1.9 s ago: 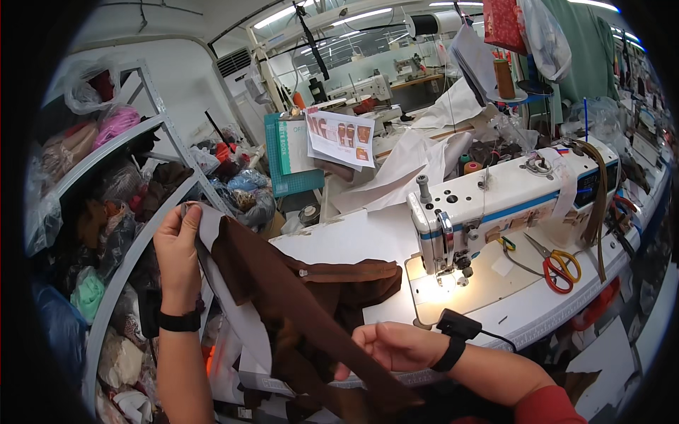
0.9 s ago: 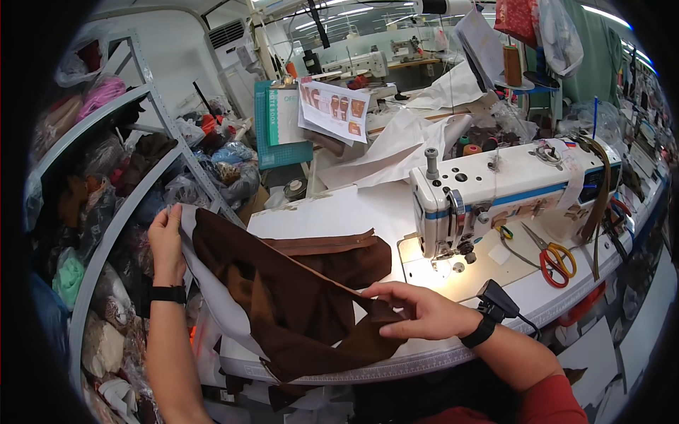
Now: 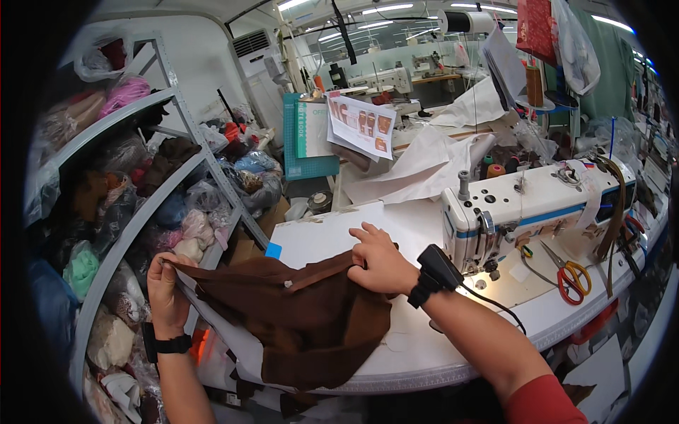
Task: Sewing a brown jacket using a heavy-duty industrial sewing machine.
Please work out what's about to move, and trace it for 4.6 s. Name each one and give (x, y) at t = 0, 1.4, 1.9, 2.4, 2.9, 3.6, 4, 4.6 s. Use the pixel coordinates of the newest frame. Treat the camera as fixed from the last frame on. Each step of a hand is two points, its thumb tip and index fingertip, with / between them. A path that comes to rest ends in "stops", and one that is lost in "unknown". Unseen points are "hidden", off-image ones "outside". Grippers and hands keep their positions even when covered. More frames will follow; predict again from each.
brown jacket piece with gray lining: (302, 316) (350, 312) (344, 298) (342, 300) (344, 305) (346, 307) stops
left hand: (168, 263)/(177, 261) (402, 359)/(399, 348) (368, 326)/(365, 318) (377, 330)/(373, 325) (385, 349)/(388, 337) (392, 348)/(392, 343) stops
right hand: (355, 269)/(365, 266) (424, 355)/(425, 344) (388, 333)/(402, 291) (393, 338)/(389, 329) (404, 334)/(396, 331) (401, 340)/(396, 338) stops

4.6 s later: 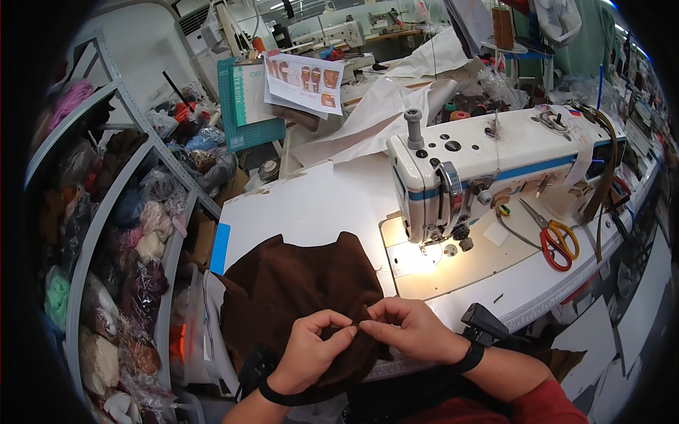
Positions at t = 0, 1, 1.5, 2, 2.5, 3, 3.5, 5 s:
white tailor's chalk: (495, 234) (495, 234) (495, 233) (382, 322) (381, 329) (379, 323) (388, 344) (479, 249)
left hand: (354, 331)/(354, 329) (355, 312)/(354, 313) (368, 319)/(365, 320) (370, 326)/(366, 324) (368, 330)/(366, 327) (368, 330)/(365, 327) (362, 328)/(360, 325) (363, 366)/(357, 359)
right hand: (363, 326)/(362, 323) (502, 264)/(504, 255) (496, 247)/(499, 240) (386, 334)/(393, 326) (381, 339)/(390, 329) (378, 334)/(388, 324) (391, 347)/(400, 343) (386, 349)/(387, 334)

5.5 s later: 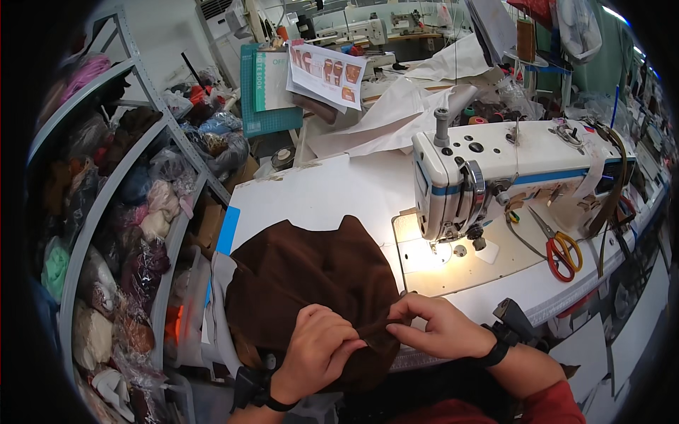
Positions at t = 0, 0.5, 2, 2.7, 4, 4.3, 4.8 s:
brown jacket piece with gray lining: (308, 281) (312, 278) (320, 291) (320, 291) (333, 267) (329, 260) (345, 230)
left hand: (364, 343)/(354, 339) (366, 355)/(346, 347) (351, 387)/(349, 377) (354, 377)/(356, 369) (403, 293)/(416, 273) (411, 273)/(411, 258) (416, 259)/(429, 246)
right hand: (389, 331)/(391, 318) (388, 347)/(394, 334) (398, 391)/(400, 377) (397, 391)/(395, 377) (451, 298)/(452, 290) (448, 300)/(442, 290) (446, 296)/(441, 286)

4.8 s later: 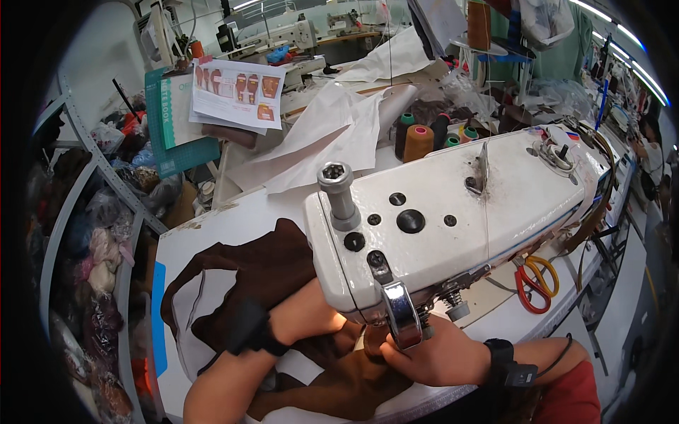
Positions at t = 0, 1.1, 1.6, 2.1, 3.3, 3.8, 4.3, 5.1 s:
brown jacket piece with gray lining: (265, 297) (284, 307) (282, 305) (281, 305) (281, 302) stops
left hand: (356, 316)/(370, 299) (360, 353)/(362, 340) (357, 355)/(360, 345) (358, 358)/(368, 339) (361, 358)/(369, 342) (362, 348)/(368, 340) (356, 353)/(362, 340) (355, 350)/(364, 337)
right hand: (397, 359)/(389, 348) (410, 266)/(404, 247) (416, 368)/(408, 346) (401, 360)/(410, 340) (417, 352)/(411, 349) (420, 339)/(414, 334) (414, 339)/(405, 321) (415, 336)/(406, 324)

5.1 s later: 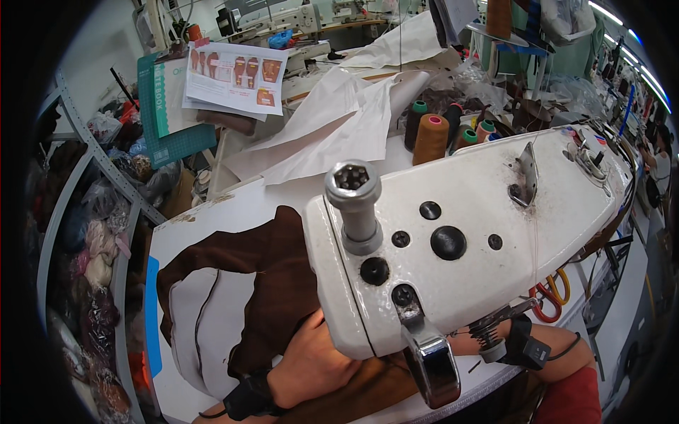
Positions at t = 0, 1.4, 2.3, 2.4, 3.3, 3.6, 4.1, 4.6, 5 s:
brown jacket piece with gray lining: (274, 303) (276, 314) (277, 317) (276, 316) (273, 325) stops
scissors with red and yellow handles: (547, 291) (547, 291) (547, 291) (547, 291) (542, 284) (467, 359) (432, 364) (437, 358) (531, 285)
left hand: (358, 356)/(368, 343) (362, 351)/(372, 334) (370, 320)/(370, 313) (366, 325)/(366, 320) (354, 349)/(359, 342) (355, 349)/(363, 342) (358, 349)/(365, 344) (358, 350)/(366, 344) (380, 386)/(393, 377)
right hand: (421, 341)/(412, 327) (418, 336)/(414, 331) (403, 337)/(411, 332) (404, 341)/(411, 335) (545, 297)/(546, 274) (484, 375)/(474, 350) (447, 382)/(439, 349) (452, 379)/(443, 349) (531, 303)/(534, 277)

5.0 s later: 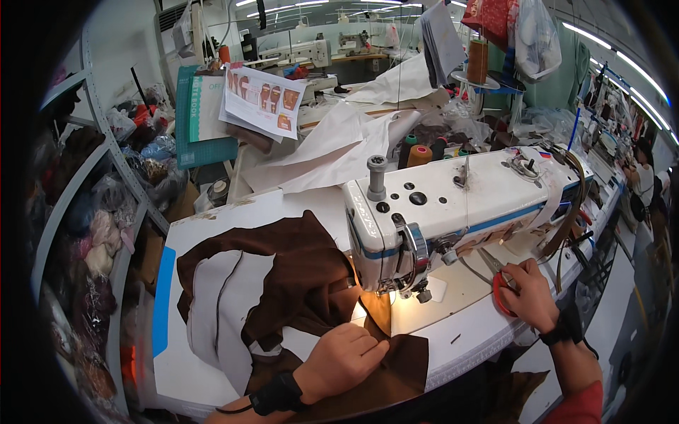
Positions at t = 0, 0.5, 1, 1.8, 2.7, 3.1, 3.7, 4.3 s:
brown jacket piece with gray lining: (292, 299) (308, 332) (306, 305) (284, 295) (281, 308) (279, 308) (289, 327) (288, 301)
left hand: (376, 358)/(388, 345) (339, 272)/(344, 259) (295, 295)/(287, 287) (310, 336)/(309, 309) (287, 357)/(288, 351) (230, 335)/(226, 335) (337, 261)/(326, 257) (349, 334)/(356, 314)
right hand: (504, 294)/(505, 272) (408, 324)/(421, 318) (387, 327)/(392, 324) (341, 342)/(347, 334) (353, 359)/(340, 346) (335, 361)/(328, 346) (354, 349)/(362, 344) (393, 352)/(369, 343)

